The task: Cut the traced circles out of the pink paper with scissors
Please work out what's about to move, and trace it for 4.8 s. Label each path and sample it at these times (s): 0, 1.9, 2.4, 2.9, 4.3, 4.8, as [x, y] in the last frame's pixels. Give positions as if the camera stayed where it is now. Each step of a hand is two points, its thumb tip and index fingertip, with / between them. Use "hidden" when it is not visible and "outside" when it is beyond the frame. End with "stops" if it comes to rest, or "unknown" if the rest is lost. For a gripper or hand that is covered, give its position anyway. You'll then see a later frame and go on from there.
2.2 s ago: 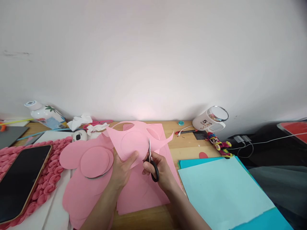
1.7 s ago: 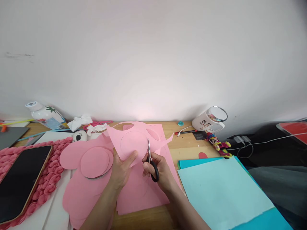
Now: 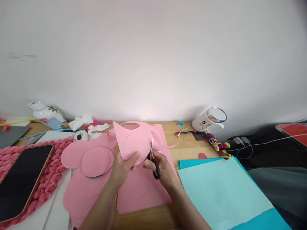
black-handled scissors: [153, 159] [154, 159] [149, 163] stops
right hand: [144, 162]/[146, 163] [144, 158]/[146, 164] [138, 165]/[141, 164] [140, 166]/[144, 163] stops

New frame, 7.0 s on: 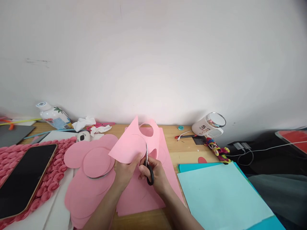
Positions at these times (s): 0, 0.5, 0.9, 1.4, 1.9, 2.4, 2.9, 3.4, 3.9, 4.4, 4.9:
right hand: [139, 166]/[142, 169] [137, 169]/[143, 167] [139, 169]/[143, 170] [139, 169]/[142, 168] [142, 171]/[144, 169] [141, 169]/[146, 167] [141, 166]/[144, 167] [141, 170]/[146, 169] [142, 172]/[148, 170] [143, 171]/[146, 170] [142, 172]/[144, 170]

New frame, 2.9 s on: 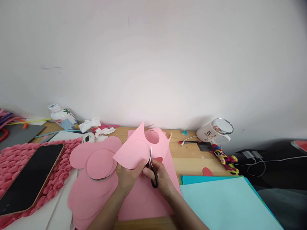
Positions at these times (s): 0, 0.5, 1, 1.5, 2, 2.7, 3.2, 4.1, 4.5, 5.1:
right hand: [143, 171]/[146, 171] [143, 175]/[148, 174] [144, 177]/[150, 175] [145, 176]/[148, 175] [143, 177]/[146, 174] [143, 176]/[146, 176] [142, 177]/[146, 178] [147, 178]/[143, 175] [144, 180]/[147, 177] [146, 180]/[150, 177]

